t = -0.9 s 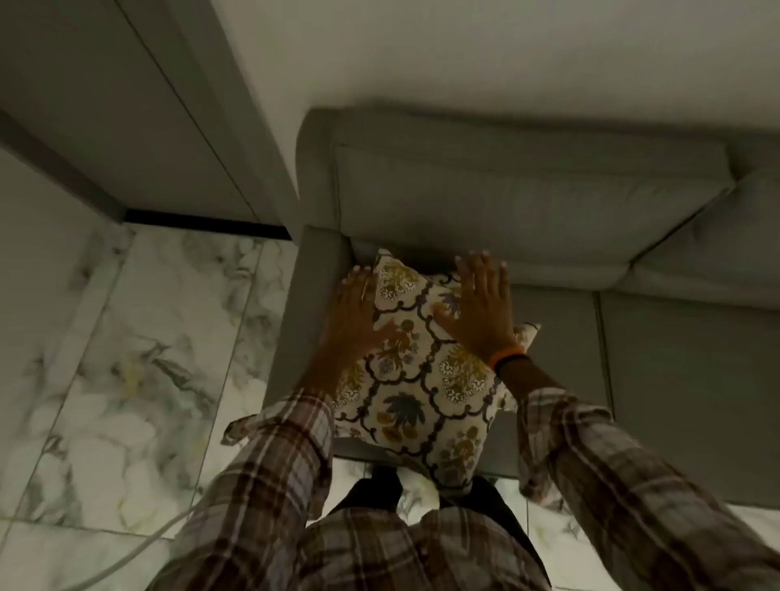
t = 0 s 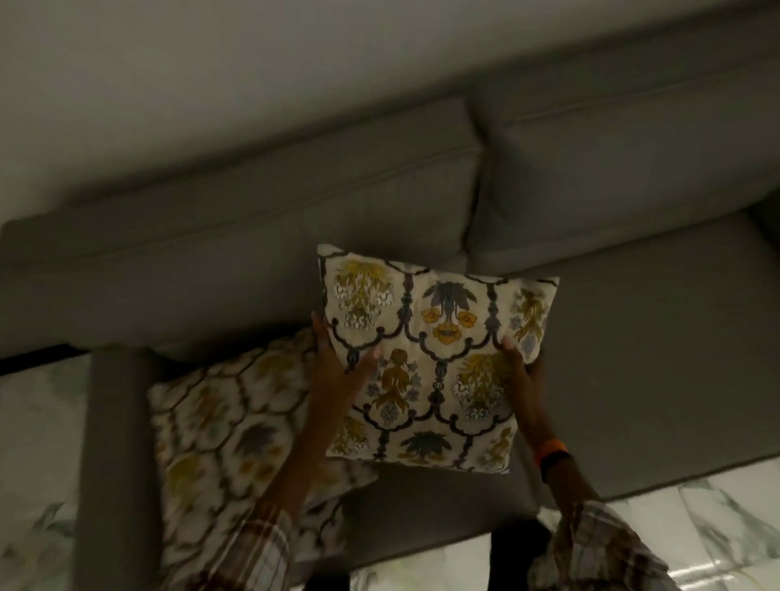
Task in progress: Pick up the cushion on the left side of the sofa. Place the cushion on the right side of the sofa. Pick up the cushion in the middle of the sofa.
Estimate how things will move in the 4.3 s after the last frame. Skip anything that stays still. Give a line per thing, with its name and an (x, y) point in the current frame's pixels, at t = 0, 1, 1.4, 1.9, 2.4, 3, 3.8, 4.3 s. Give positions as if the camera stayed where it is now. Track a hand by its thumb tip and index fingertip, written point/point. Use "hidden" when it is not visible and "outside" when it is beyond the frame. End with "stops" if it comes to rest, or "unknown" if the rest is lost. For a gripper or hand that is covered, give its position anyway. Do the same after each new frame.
floral patterned cushion: (429, 362) (725, 231) (746, 240) (746, 240) (746, 240) (746, 240) (746, 240) hidden
floral patterned cushion: (246, 441) (246, 441) (246, 441) (246, 441) (232, 458) (430, 341) (486, 282) (486, 282)
floral patterned cushion: (319, 531) (319, 531) (319, 531) (319, 531) (319, 531) (319, 531) (319, 531) (272, 479)
left hand: (384, 340)/(319, 310) (777, 229)/(701, 209) (649, 290)/(623, 254) (362, 382)/(341, 345) (179, 428)/(154, 447) (394, 354)/(355, 333) (428, 348)/(384, 318) (228, 450)/(194, 445)
right hand: (503, 337)/(515, 329) outside (728, 288)/(737, 305) (386, 379)/(419, 351) (271, 394)/(306, 380) (481, 345)/(501, 322) (482, 356)/(516, 346) (271, 448)/(328, 417)

